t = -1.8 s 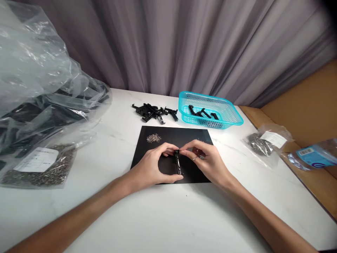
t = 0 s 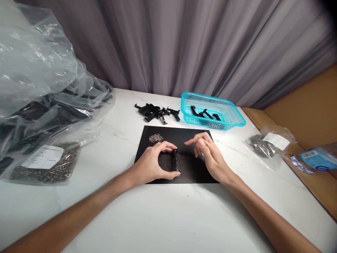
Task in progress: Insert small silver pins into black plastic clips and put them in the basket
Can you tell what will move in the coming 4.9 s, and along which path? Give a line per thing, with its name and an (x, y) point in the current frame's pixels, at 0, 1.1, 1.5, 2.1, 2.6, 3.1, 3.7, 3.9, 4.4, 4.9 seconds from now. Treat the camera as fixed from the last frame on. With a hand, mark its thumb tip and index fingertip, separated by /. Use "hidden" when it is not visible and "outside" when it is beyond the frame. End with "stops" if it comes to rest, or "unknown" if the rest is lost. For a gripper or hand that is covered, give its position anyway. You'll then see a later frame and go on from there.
black plastic clip: (176, 160) (176, 160) (176, 157) (171, 169) (170, 169) (175, 159) (176, 160) (177, 161) stops
thin metal tool with white tip: (201, 153) (186, 147) (186, 150) (188, 150) hidden hidden hidden hidden hidden hidden
left hand: (179, 174)/(177, 151) (179, 173)/(178, 149) (182, 165)/(183, 155) (179, 158)/(182, 160) (177, 157)/(180, 160) (184, 174)/(178, 152) (186, 178)/(179, 150) (186, 178)/(179, 150) (188, 179)/(179, 151) (187, 173)/(180, 150)
right hand: (200, 141)/(185, 143) (187, 146)/(185, 149) (187, 146)/(186, 152) (189, 143)/(188, 154) (181, 156)/(179, 158) (186, 148)/(184, 151) (179, 149)/(178, 151) (180, 149)/(178, 152) (181, 151)/(179, 154) (182, 151)/(181, 154)

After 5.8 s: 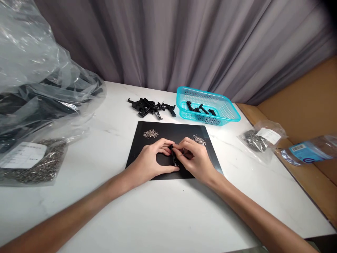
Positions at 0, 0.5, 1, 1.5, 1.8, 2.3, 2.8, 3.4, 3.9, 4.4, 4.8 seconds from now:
black plastic clip: (174, 157) (173, 156) (174, 157) (173, 156) (174, 156) (173, 157) (174, 157) (167, 151) (169, 148) (166, 146) (167, 145)
thin metal tool with white tip: hidden hidden hidden (192, 139) (186, 140) (182, 141) (183, 142) (189, 144) (182, 149) stops
left hand: (180, 169)/(176, 147) (181, 171)/(175, 147) (181, 171)/(178, 149) (180, 171)/(175, 146) (180, 171)/(175, 147) (181, 170)/(176, 147) (181, 170)/(177, 147) (171, 161)/(180, 147) (175, 157)/(175, 161) (175, 154)/(176, 154) (174, 152)/(178, 152)
right hand: (176, 149)/(174, 152) (176, 144)/(176, 146) (172, 145)/(179, 147) (195, 127)/(186, 135) (187, 134)/(185, 140) (183, 138)/(181, 143) (182, 138)/(179, 143) (192, 132)/(186, 146) (184, 138)/(181, 148) (176, 159)/(170, 151) (178, 152)/(174, 153)

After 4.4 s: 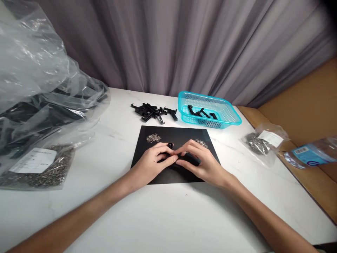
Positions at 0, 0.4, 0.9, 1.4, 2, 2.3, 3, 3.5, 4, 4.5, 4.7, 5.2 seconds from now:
black plastic clip: (169, 150) (170, 150) (170, 151) (173, 148) (214, 115) (213, 116) (209, 115) stops
black plastic clip: (160, 119) (160, 119) (160, 119) (160, 119) (160, 119) (160, 119) (158, 119) (160, 143) (166, 142) (167, 149) (170, 149) (174, 150)
thin metal tool with white tip: (185, 154) (186, 155) (187, 154) (181, 153) hidden hidden hidden (182, 160) (187, 173) (187, 166) (191, 160) (188, 157)
left hand: (178, 157)/(179, 158) (177, 156)/(180, 156) (177, 161)/(179, 137) (173, 161)/(176, 138) (163, 146)/(164, 138) (164, 146)/(165, 140) (160, 144)/(162, 143) (167, 140)/(168, 139) (169, 144)/(167, 139) (172, 145)/(172, 143) (173, 143)/(170, 142) (174, 149)/(176, 147)
right hand: (179, 162)/(174, 155) (181, 156)/(177, 156) (182, 153)/(182, 153) (170, 160)/(176, 157) (217, 116)/(215, 117) (218, 117)/(213, 117) (156, 124)/(157, 118) (176, 149)/(174, 149) (179, 171)/(171, 161) (184, 159)/(177, 158) (187, 153)/(183, 156) (191, 153)/(183, 153)

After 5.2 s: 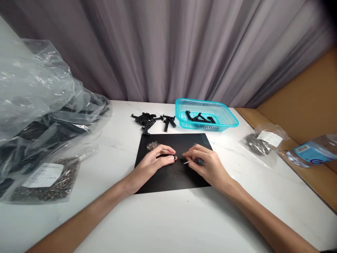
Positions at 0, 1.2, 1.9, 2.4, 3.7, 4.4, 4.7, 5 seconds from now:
black plastic clip: (172, 158) (177, 165) stops
thin metal tool with white tip: (188, 162) (198, 157) (185, 167) (186, 170) (180, 177) (211, 154) (190, 150) (186, 152)
left hand: (173, 156)/(175, 153) (181, 182)/(180, 152) (182, 182)/(180, 154) (183, 183)/(179, 154) (178, 182)/(178, 158) stops
right hand: (190, 158)/(182, 159) (189, 155)/(186, 156) (184, 159)/(179, 159) (187, 159)/(179, 157) (179, 165)/(172, 160) (201, 141)/(197, 161) (187, 151)/(184, 153) (183, 155)/(185, 153)

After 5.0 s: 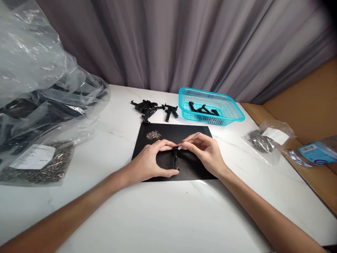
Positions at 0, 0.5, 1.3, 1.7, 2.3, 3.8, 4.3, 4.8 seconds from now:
black plastic clip: (176, 158) (176, 158) (176, 158) (158, 127) (155, 126) (157, 128) (155, 127) (159, 133)
thin metal tool with white tip: (187, 143) (185, 143) (189, 139) hidden hidden hidden (179, 145) (185, 153)
left hand: (178, 174)/(176, 148) (179, 174)/(178, 149) (179, 173)/(177, 148) (164, 137)/(157, 118) (162, 135)/(155, 118) (164, 139)/(156, 121) (163, 136)/(155, 119) (165, 144)/(159, 123)
right hand: (184, 145)/(185, 144) (182, 146)/(183, 146) (189, 138)/(186, 142) (189, 147)/(182, 141) (162, 155)/(158, 141) (167, 150)/(165, 136) (170, 146)/(170, 138) (179, 143)/(178, 145)

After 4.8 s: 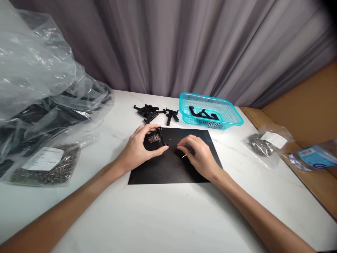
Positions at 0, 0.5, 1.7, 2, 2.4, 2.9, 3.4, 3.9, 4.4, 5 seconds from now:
black plastic clip: (161, 136) (170, 149) (171, 151) (172, 153) (173, 159) (173, 152) (171, 152) (172, 155) (174, 156) (175, 136)
thin metal tool with white tip: (185, 155) (193, 152) (187, 159) (186, 160) (190, 155) (195, 148) (185, 155) (184, 159) (186, 158) (188, 144)
left hand: (167, 146)/(161, 127) (170, 160)/(174, 137) (169, 160)/(175, 139) (170, 159)/(177, 141) (171, 163)/(181, 149) (174, 165)/(174, 141) (172, 164)/(173, 141) (171, 166)/(174, 144) (174, 168)/(175, 145) (172, 157)/(169, 130)
right hand: (180, 146)/(179, 148) (186, 148)/(183, 150) (175, 164)/(173, 165) (175, 165)/(174, 166) (173, 171)/(177, 170) (196, 141)/(187, 152) (184, 154)/(181, 165) (183, 159)/(177, 165) (186, 152)/(182, 163) (183, 139)/(178, 138)

